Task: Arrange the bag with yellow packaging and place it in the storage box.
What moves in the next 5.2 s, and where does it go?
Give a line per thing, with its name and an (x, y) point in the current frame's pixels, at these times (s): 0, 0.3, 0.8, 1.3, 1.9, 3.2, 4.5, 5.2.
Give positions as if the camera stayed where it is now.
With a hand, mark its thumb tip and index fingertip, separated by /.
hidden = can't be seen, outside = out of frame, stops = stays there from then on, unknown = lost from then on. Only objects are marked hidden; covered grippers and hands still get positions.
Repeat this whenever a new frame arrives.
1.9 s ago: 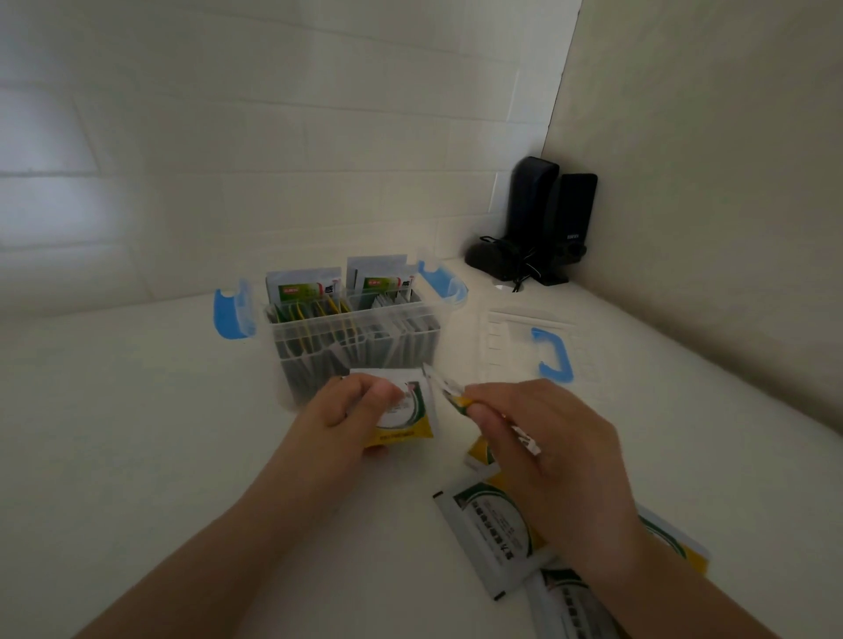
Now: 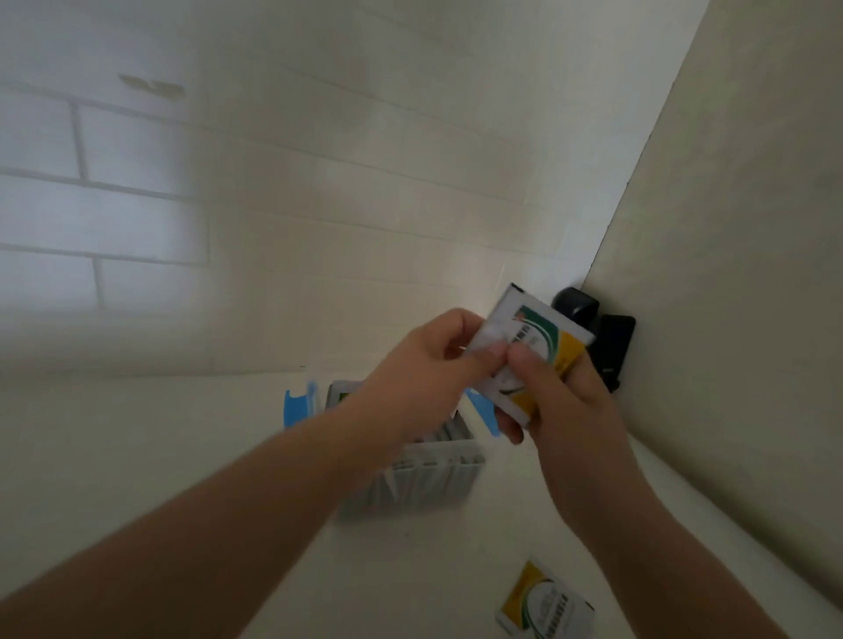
white and yellow sachet: (527, 356) (469, 383) (432, 405) (429, 418) hidden hidden hidden hidden
white and yellow sachet: (531, 353) (471, 383) (434, 405) (432, 418) hidden hidden hidden hidden
white and yellow sachet: (545, 606) (545, 606) (545, 606) (545, 606) (545, 606) (568, 587) (576, 619) outside
white and yellow sachet: outside outside outside outside outside outside (470, 590) outside
left hand: (504, 338)/(497, 354) (433, 423)/(462, 419) (405, 423)/(428, 431) (412, 428)/(424, 431) outside/(528, 613) (498, 584)/(527, 613) (483, 552)/(487, 548) outside/(560, 589)
right hand: (576, 351)/(568, 351) (462, 378)/(461, 381) (426, 412)/(430, 419) (419, 427)/(426, 414) (553, 593)/(536, 565) (567, 583)/(547, 566) (570, 614)/(563, 552) outside/(564, 638)

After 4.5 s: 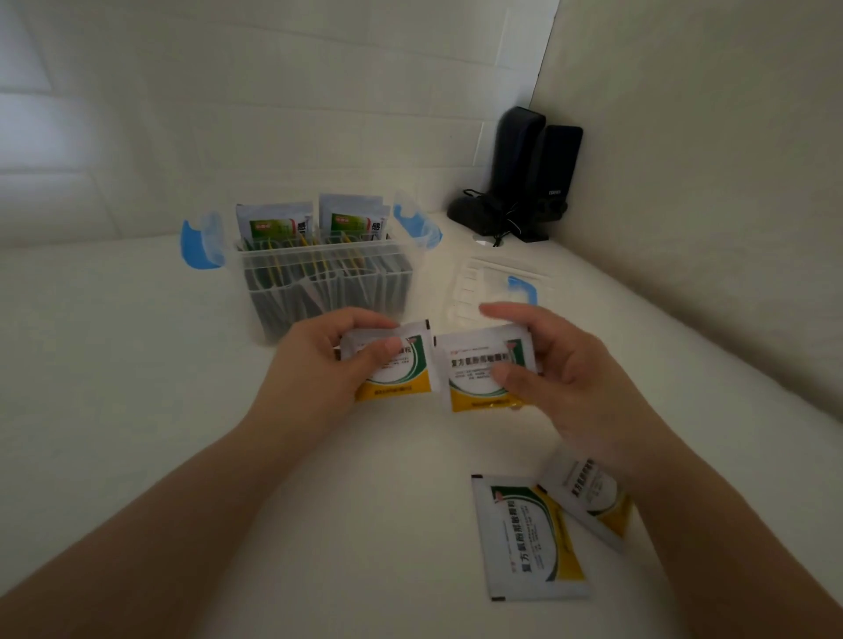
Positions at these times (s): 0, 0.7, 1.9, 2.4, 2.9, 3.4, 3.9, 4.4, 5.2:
white and yellow sachet: (486, 368) (484, 413) (502, 395) (494, 368) (493, 376) (490, 394) (447, 383) (445, 383) (486, 150)
white and yellow sachet: (389, 362) (485, 422) (504, 402) (499, 375) (497, 382) (488, 398) (447, 386) (447, 384) (477, 116)
white and yellow sachet: (528, 536) (528, 536) (472, 415) (495, 382) (491, 386) (481, 402) (445, 388) (445, 385) (479, 134)
white and yellow sachet: (590, 491) (590, 491) (590, 491) (606, 490) (488, 492) (463, 415) (444, 392) (446, 388) (476, 133)
left hand: (403, 334)/(404, 328) (474, 411)/(469, 344) (481, 426)/(481, 381) (569, 550)/(611, 498) (501, 500)/(486, 432) (456, 421)/(470, 368) (458, 393)/(429, 320) (456, 388)/(442, 381) (448, 127)/(433, 116)
right hand: (483, 367)/(471, 312) (490, 418)/(484, 393) (491, 393)/(474, 388) (507, 365)/(502, 364) (500, 370)/(501, 365) (487, 385)/(473, 388) (442, 404)/(446, 370) (432, 394)/(435, 373) (466, 112)/(443, 108)

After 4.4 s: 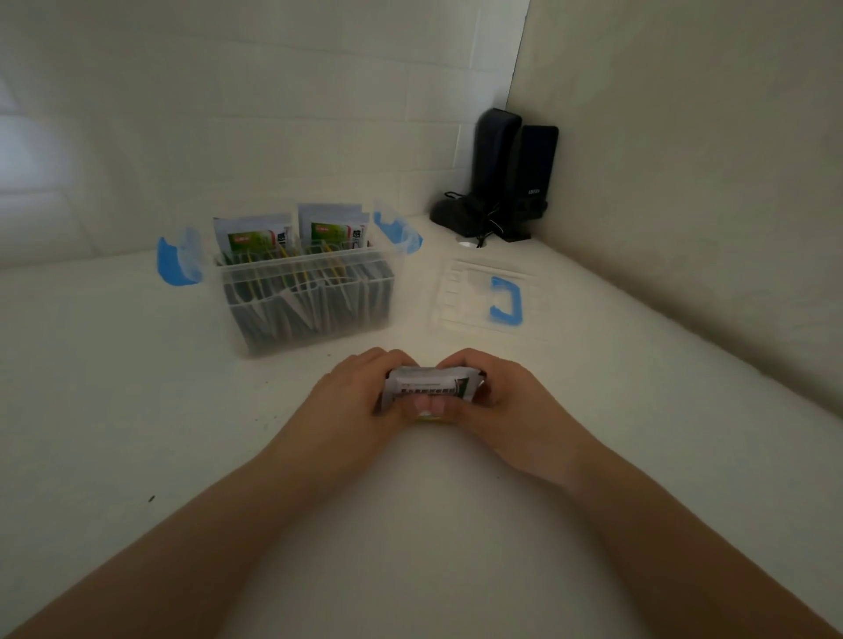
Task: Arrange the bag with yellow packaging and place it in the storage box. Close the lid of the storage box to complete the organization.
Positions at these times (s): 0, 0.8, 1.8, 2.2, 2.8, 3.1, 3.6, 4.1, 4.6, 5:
white and yellow sachet: (432, 387) (451, 136) (355, 233) (362, 230) (379, 268) (387, 279) hidden hidden hidden hidden
white and yellow sachet: (432, 389) (449, 136) (355, 233) (362, 230) (379, 268) (387, 279) hidden hidden hidden hidden
white and yellow sachet: (431, 390) (451, 146) (360, 239) (368, 237) (386, 275) (394, 286) hidden hidden hidden hidden
white and yellow sachet: (431, 393) (448, 146) (357, 236) (365, 233) (382, 271) (391, 283) hidden hidden hidden hidden
clear lid with blue handle: (493, 300) (493, 300) (493, 300) (493, 300) (493, 300) (493, 300) (493, 300) (493, 300) (393, 236) (343, 285)
left hand: (440, 392)/(428, 386) (417, 136)/(404, 125) (345, 266)/(372, 262) (335, 257)/(364, 263) (359, 285)/(372, 304) (359, 287)/(377, 286) (252, 233)/(292, 227) (255, 217)/(279, 191) (200, 226)/(201, 198) (219, 230)/(200, 197)
right hand: (418, 399)/(420, 378) (435, 121)/(412, 117) (356, 236)/(362, 214) (342, 236)/(365, 225) (362, 283)/(374, 268) (386, 301)/(387, 288) (462, 291)/(471, 267) (471, 353)/(471, 336) (503, 116)/(477, 121) (405, 210)/(419, 191)

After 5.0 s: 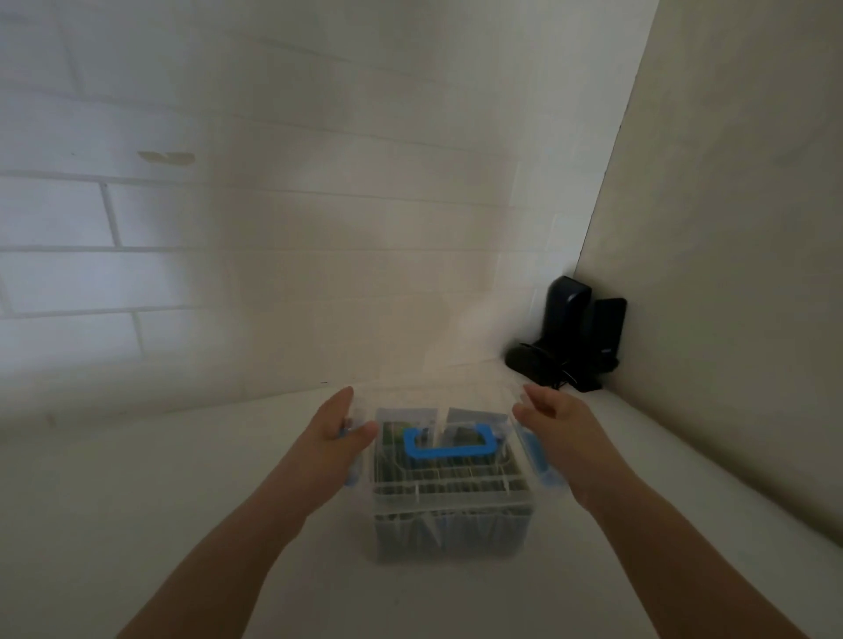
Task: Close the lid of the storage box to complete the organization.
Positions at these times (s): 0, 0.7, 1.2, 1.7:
left hand: (372, 415)/(352, 379) (367, 427)/(358, 412) (372, 441)/(359, 396) (373, 437)/(366, 399)
right hand: (514, 399)/(521, 376) (538, 423)/(511, 433) (540, 451)/(542, 415) (539, 443)/(535, 413)

